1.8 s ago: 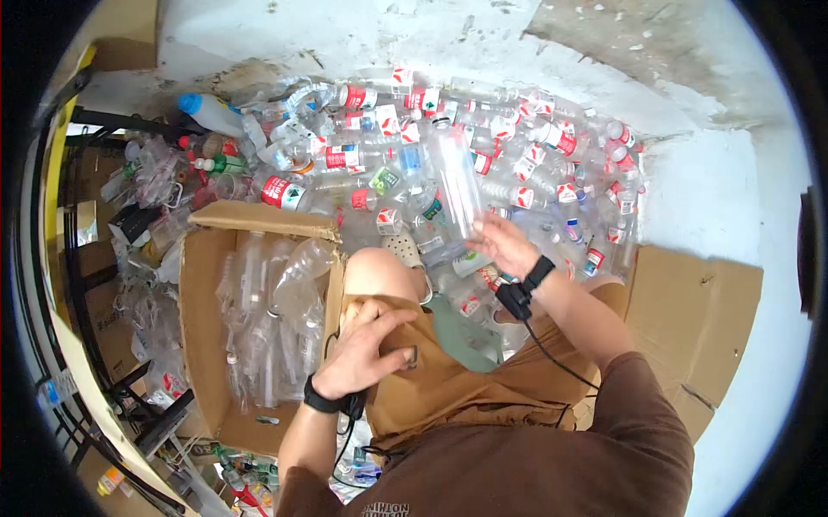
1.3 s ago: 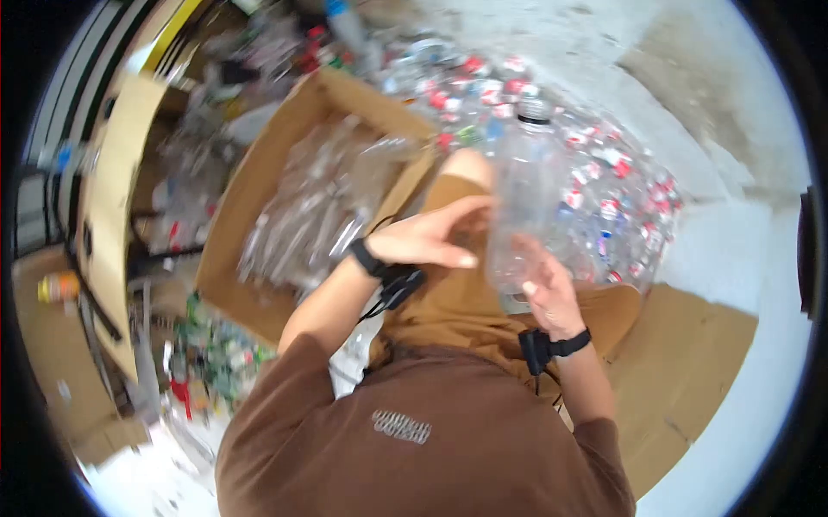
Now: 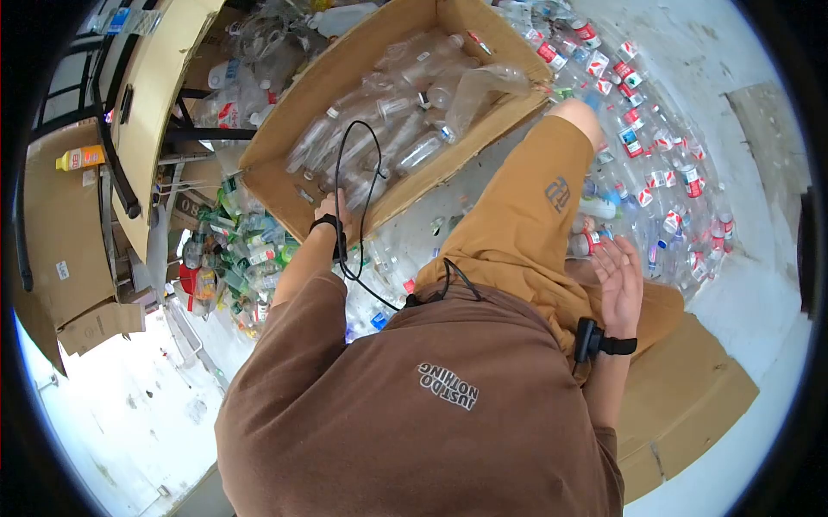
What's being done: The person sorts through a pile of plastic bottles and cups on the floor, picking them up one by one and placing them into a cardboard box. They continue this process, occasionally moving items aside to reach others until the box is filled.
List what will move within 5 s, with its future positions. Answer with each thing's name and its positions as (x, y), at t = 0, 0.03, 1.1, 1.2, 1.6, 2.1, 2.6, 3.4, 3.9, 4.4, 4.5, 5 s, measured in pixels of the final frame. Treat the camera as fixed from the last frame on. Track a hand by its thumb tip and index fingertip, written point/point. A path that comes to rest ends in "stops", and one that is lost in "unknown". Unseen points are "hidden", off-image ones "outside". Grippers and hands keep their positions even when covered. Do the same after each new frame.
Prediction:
clear unlabeled bottle with white cap: hidden hidden hidden hidden hidden hidden hidden hidden (708, 234) (724, 241) (735, 249) (681, 205)
left hand: (346, 213)/(339, 193) (348, 214)/(341, 192) (403, 176)/(407, 158) (431, 162)/(440, 145) (601, 151)/(619, 152) (588, 170)/(602, 159) (585, 169)/(601, 158) (617, 175)/(630, 162) (629, 177)/(632, 157) (627, 182)/(639, 163) (621, 184)/(634, 163) (622, 216)/(635, 178)
right hand: (626, 257)/(618, 237) (625, 258)/(618, 238) (623, 261)/(617, 241) (623, 263)/(618, 244) (636, 279)/(634, 261) (670, 360)/(675, 344) (636, 395)/(638, 384) (688, 285)/(688, 287) (700, 231)/(713, 235) (701, 248)/(703, 246) (714, 255)/(715, 246) (648, 265)/(656, 214)

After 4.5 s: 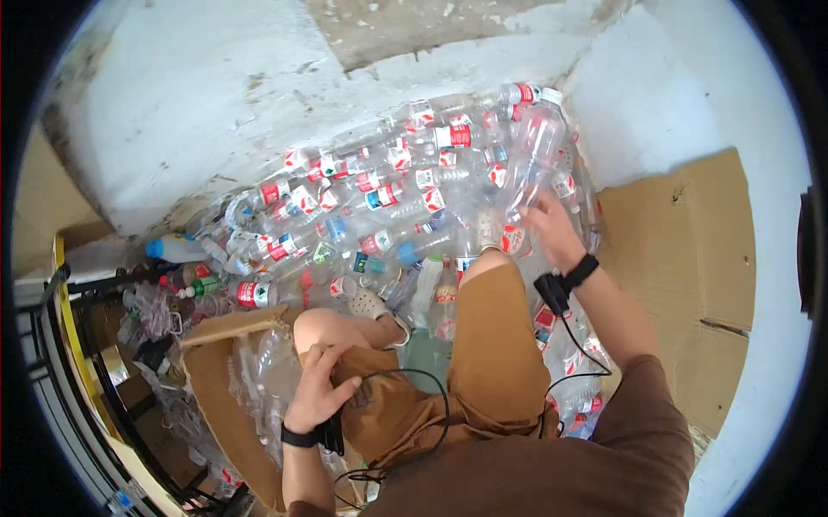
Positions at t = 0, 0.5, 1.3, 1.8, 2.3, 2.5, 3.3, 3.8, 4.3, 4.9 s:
clear unlabeled bottle with white cap: (533, 158) (359, 409) (238, 453) (278, 434) hidden hidden hidden hidden hidden hidden
clear wide-mouth jar with dark print: hidden hidden hidden hidden hidden hidden (384, 293) (389, 285) (327, 298) (318, 436)
left hand: (356, 383)/(347, 347) (344, 469)/(330, 421) (262, 458)/(254, 459) (309, 445)/(288, 439) (292, 429)/(275, 418) (281, 421)/(269, 407) (331, 373)/(329, 369) (326, 368)/(325, 365) (333, 395)/(322, 371) (355, 467)/(282, 432)
right hand: (521, 213)/(516, 192) (396, 466)/(365, 424) (413, 432)/(401, 407) (423, 425)/(409, 403) (437, 400)/(424, 383) (419, 389)/(408, 375) (377, 270)/(390, 247) (380, 253)/(398, 231) (367, 319)/(364, 315) (365, 473)/(342, 416)

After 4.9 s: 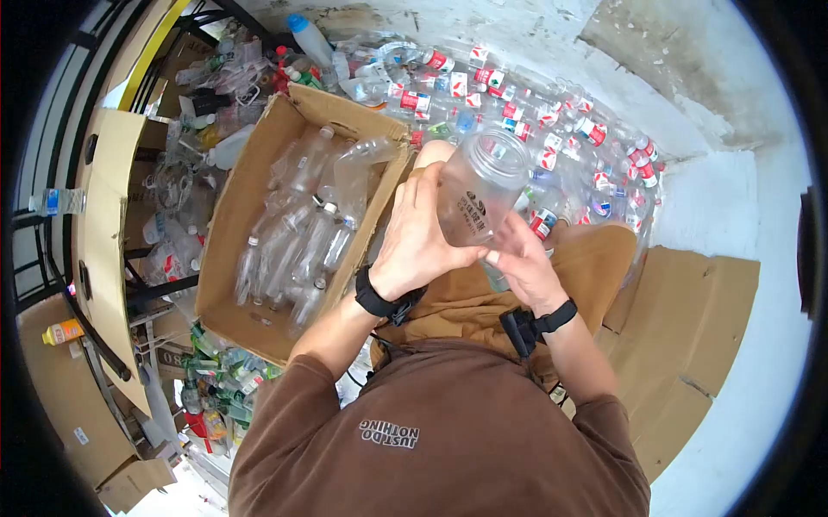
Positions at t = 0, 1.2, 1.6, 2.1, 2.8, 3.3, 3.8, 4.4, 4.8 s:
clear wide-mouth jar with dark print: (480, 189) (430, 201) (266, 207) (257, 255) hidden hidden hidden hidden hidden
clear bottle with red and white label: (582, 213) (582, 213) (582, 213) (582, 213) (582, 217) (596, 227) (586, 244) stops
bluish bottle with purple label and white cap: (545, 177) (545, 177) (545, 177) (545, 177) (545, 177) (545, 177) (552, 179) (555, 182) (553, 162)
left hand: (477, 248)/(438, 165) (432, 257)/(415, 193) (249, 215)/(264, 211) (237, 241)/(237, 242) (466, 202)/(473, 178) (469, 190)/(474, 169) (467, 189)/(471, 169) (465, 187)/(469, 167) (475, 188)/(479, 169)
right hand: (487, 257)/(487, 200) (434, 246)/(445, 179) (545, 222)/(523, 212) (541, 226)/(526, 224) (573, 195)/(576, 201) (599, 212)/(611, 221) (550, 179)/(556, 177) (543, 184)/(554, 173) (552, 171)/(567, 156)

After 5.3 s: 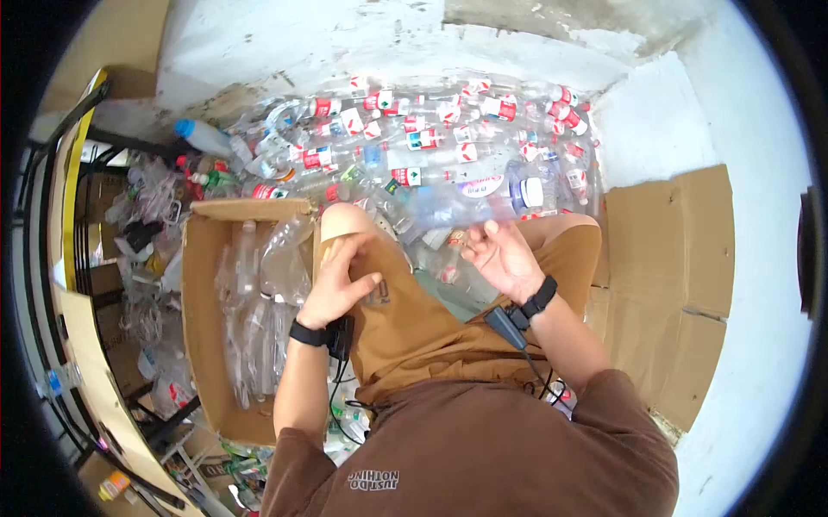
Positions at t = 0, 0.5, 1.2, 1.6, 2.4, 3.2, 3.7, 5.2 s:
bluish bottle with purple label and white cap: (471, 202) (386, 287) (311, 456) (249, 489) hidden hidden hidden hidden
slim clear unlabeled bottle: hidden hidden hidden hidden hidden (427, 77) (410, 75) (338, 260)
left hand: (378, 281)/(371, 240) (359, 340)/(342, 288) (309, 457)/(320, 455) (253, 477)/(269, 482) (333, 287)/(332, 268) (361, 246)/(361, 231) (357, 234)/(355, 218) (321, 286)/(297, 254)
right hand: (492, 223)/(484, 217) (418, 306)/(391, 277) (428, 274)/(410, 271) (432, 272)/(417, 271) (476, 276)/(464, 269) (440, 148)/(435, 149) (424, 89)/(427, 72) (458, 291)/(473, 227)

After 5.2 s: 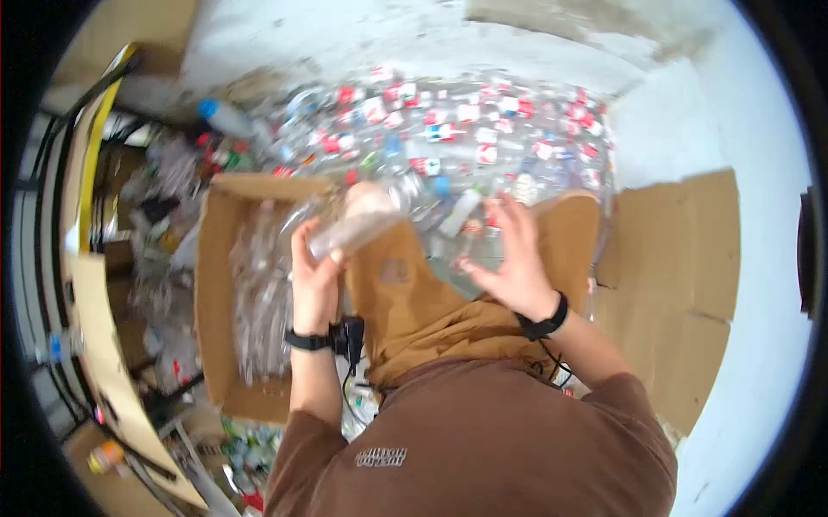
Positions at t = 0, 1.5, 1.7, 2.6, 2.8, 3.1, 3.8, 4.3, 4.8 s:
left hand: (341, 253)/(320, 223) (330, 231)/(329, 211) (362, 228)/(363, 207) (361, 228)/(363, 206) (361, 229)/(362, 208) (358, 228)/(362, 208) (359, 229)/(362, 209) (363, 234)/(364, 211) (368, 219)/(369, 199)
right hand: (473, 265)/(490, 203) (493, 256)/(487, 242) (490, 254)/(484, 242) (480, 247)/(475, 243) (477, 248)/(472, 243) (477, 250)/(474, 244) (454, 251)/(450, 247) (496, 239)/(484, 222) (560, 222)/(558, 222)

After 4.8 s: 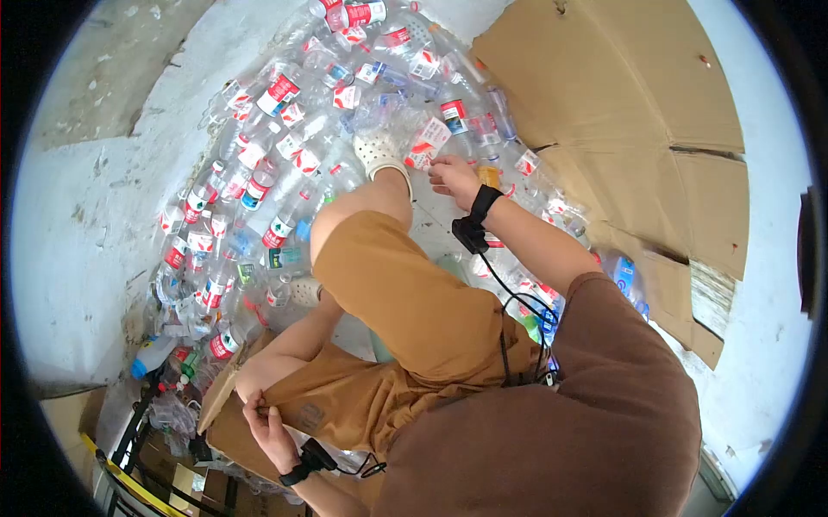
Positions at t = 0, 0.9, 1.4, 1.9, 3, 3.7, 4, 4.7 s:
clear bottle with red and white label: (428, 141) (439, 158) (441, 191) (441, 191) hidden hidden hidden hidden
ribbed clear bottle with white cap: hidden (407, 117) (407, 117) (407, 116) (316, 460) (301, 440) (294, 441) (294, 441)
left hand: (274, 410)/(258, 393) (264, 398)/(250, 382) (263, 398)/(253, 387) (259, 395)/(248, 381) (346, 483)/(297, 447) (318, 436)/(302, 445) (304, 438)/(287, 450) (309, 421)/(274, 399)
right hand: (429, 169)/(428, 164) (434, 131)/(419, 108) (395, 127)/(387, 105) (417, 123)/(410, 105) (345, 469)/(302, 442) (357, 399)/(342, 385) (358, 389)/(345, 376) (284, 323)/(284, 315)

